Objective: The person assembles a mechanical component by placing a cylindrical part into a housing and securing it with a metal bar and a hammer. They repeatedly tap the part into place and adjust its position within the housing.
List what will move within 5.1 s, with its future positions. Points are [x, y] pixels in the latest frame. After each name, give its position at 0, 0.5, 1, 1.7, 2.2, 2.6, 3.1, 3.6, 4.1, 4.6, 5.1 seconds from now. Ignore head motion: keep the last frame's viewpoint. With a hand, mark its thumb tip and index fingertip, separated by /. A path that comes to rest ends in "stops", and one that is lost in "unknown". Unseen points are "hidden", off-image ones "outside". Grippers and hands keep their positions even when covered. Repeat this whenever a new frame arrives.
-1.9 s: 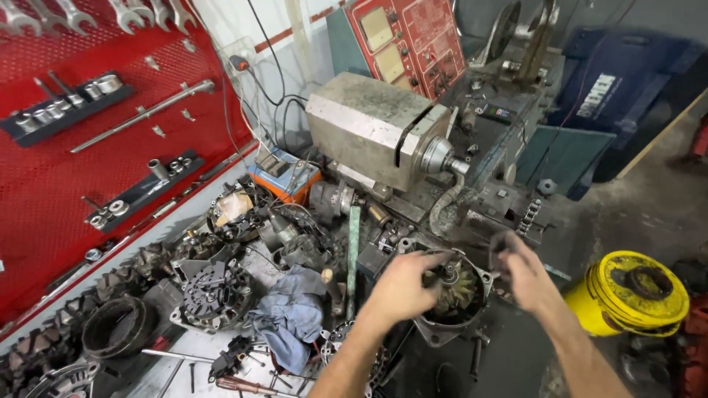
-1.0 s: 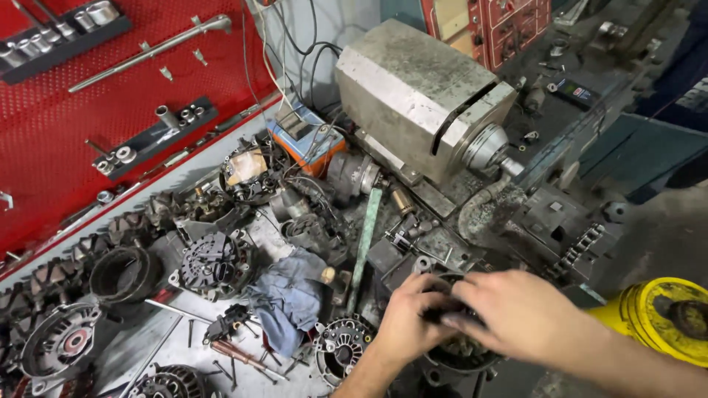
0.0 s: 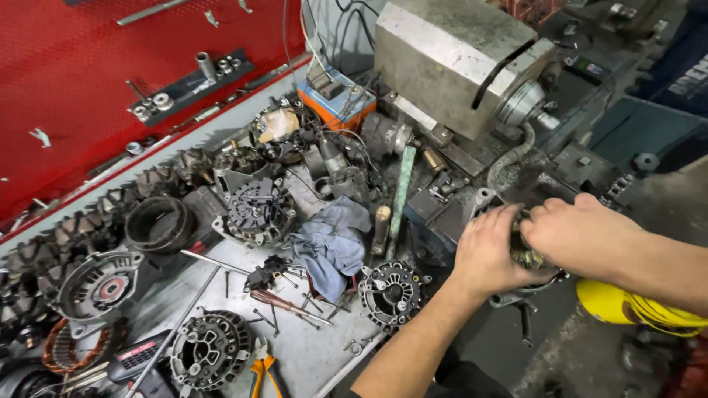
alternator rotor with brass-coloured fan and shaft: [523, 245] [536, 250] [529, 247] [525, 244] [529, 246] [536, 248] [536, 246] [542, 247] [538, 242] [544, 247] [547, 241]
right hand: [548, 244]/[538, 234] [565, 246]/[549, 235] [558, 250]/[545, 241] [549, 243]/[559, 243] [562, 255]/[545, 239] [537, 243]/[559, 236] [564, 243]/[553, 231] [564, 243]/[560, 232] [567, 242]/[556, 232] [550, 231]/[565, 234] [546, 225]/[575, 232]

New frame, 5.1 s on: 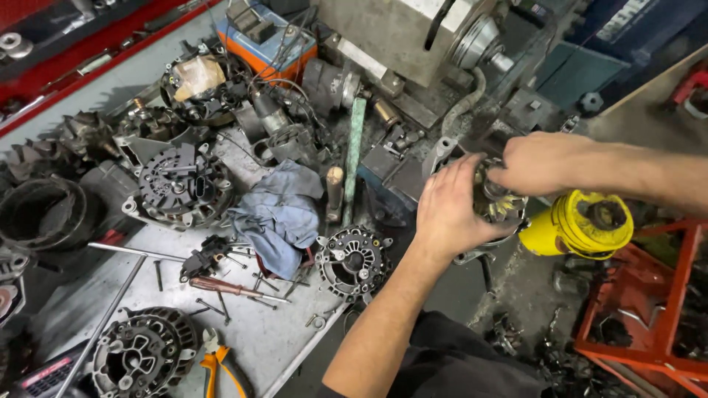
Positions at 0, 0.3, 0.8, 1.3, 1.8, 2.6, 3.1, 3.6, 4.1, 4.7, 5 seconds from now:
alternator rotor with brass-coloured fan and shaft: [496, 195] [492, 199] [490, 191] [491, 195] [484, 185] [486, 187] [493, 185] [483, 186] [496, 177] stops
left hand: [509, 226]/[477, 154] [511, 228]/[477, 154] [529, 211]/[487, 167] [493, 196]/[485, 183] [488, 196]/[478, 188] [486, 191]/[480, 182] [487, 186]/[479, 178] [480, 177]/[473, 167] [487, 183]/[484, 166] [483, 205]/[478, 161] [492, 195]/[483, 157]
right hand: [493, 179]/[519, 184] [513, 193]/[515, 184] [487, 174]/[510, 205] [508, 208]/[486, 172] [504, 192]/[515, 181] [492, 223]/[503, 184] [488, 211]/[505, 164] [464, 223]/[508, 164] [492, 229]/[519, 161] [520, 221]/[511, 157] [532, 229]/[509, 162]

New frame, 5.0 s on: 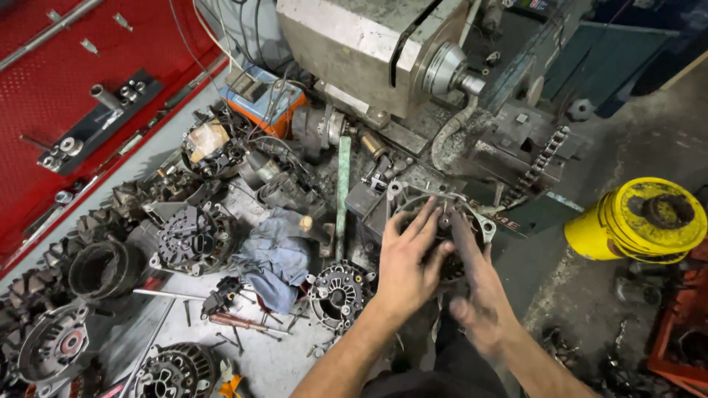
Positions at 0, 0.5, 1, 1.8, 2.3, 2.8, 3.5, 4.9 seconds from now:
alternator rotor with brass-coloured fan and shaft: [447, 232] [448, 232] [440, 250] [448, 243] [452, 239] [461, 245] [457, 247] [466, 245]
left hand: [452, 246]/[440, 207] [453, 243]/[447, 216] [459, 258]/[429, 197] [460, 258]/[437, 202] [466, 264]/[434, 200] [476, 275]/[439, 202] [475, 275]/[440, 206] [478, 276]/[447, 203]
right hand: [459, 301]/[462, 214] [461, 246]/[460, 213] [462, 243]/[450, 231] [471, 235]/[480, 226] [468, 233]/[481, 223] [476, 228]/[498, 227] [476, 244]/[474, 229] [485, 235]/[496, 230]

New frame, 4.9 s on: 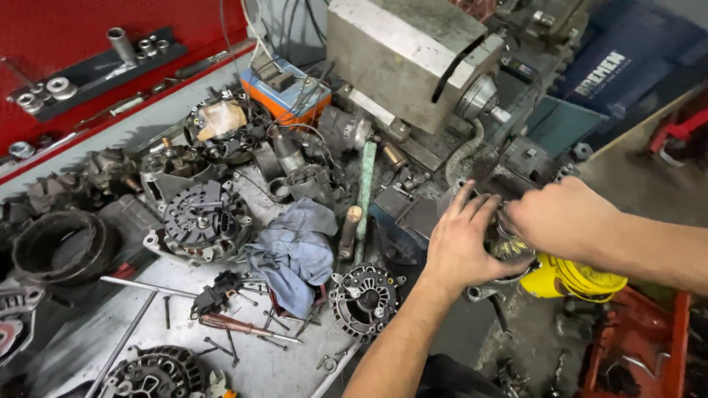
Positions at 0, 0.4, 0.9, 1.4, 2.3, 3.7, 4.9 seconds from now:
alternator rotor with brass-coloured fan and shaft: [508, 234] [502, 230] [509, 227] [498, 226] [501, 219] stops
left hand: [526, 260]/[495, 194] [524, 255]/[492, 194] [524, 259]/[496, 191] [521, 227]/[505, 193] [494, 219]/[498, 197] [496, 234]/[496, 198] [494, 229]/[483, 190]
right hand: [524, 227]/[530, 224] [519, 226]/[530, 224] [562, 233]/[530, 200] [516, 246]/[496, 212] [504, 230]/[503, 202] [505, 269]/[513, 206] [510, 244]/[511, 193]

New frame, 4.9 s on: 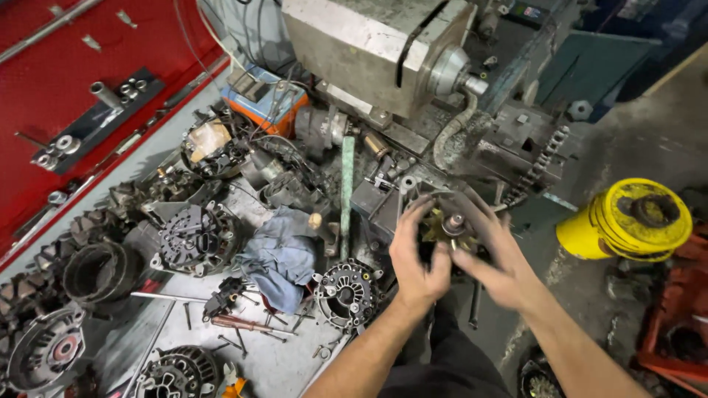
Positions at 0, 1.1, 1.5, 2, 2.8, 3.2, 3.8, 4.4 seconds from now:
left hand: [442, 244]/[428, 202] [462, 243]/[440, 211] [459, 235]/[449, 219] [451, 232]/[443, 222] [449, 229]/[441, 222] [458, 238]/[450, 230] [448, 237]/[430, 192] [468, 237]/[452, 207]
right hand: [459, 261]/[464, 202] [463, 273]/[490, 199] [489, 264]/[484, 194] [452, 272]/[488, 209] [461, 237]/[481, 215] [470, 231]/[476, 211] [463, 245]/[477, 206] [469, 231]/[473, 209]

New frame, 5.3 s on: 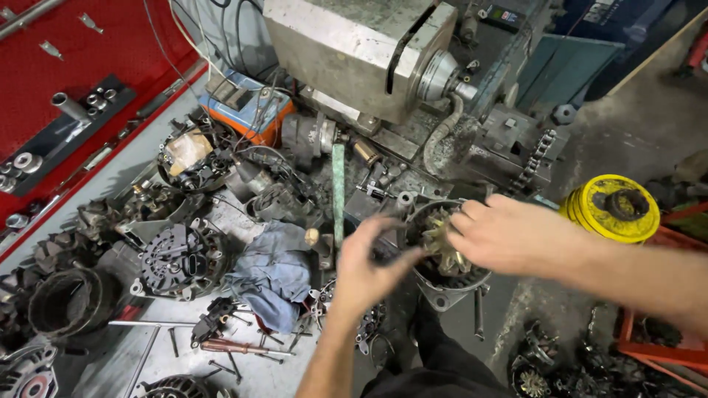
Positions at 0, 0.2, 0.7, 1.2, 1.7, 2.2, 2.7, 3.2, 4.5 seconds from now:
left hand: [425, 261]/[405, 223] [472, 296]/[429, 211] [472, 281]/[437, 209] [474, 280]/[437, 210] [473, 279]/[437, 210] [471, 279]/[436, 210] [472, 276]/[436, 208] [469, 275]/[434, 207] [438, 236]/[443, 223]
right hand: [479, 247]/[466, 235] [480, 247]/[467, 235] [488, 245]/[466, 230] [487, 234]/[476, 228] [488, 239]/[483, 226] [467, 241]/[489, 230] [464, 239]/[481, 229] [501, 244]/[460, 226] [452, 260]/[464, 207]

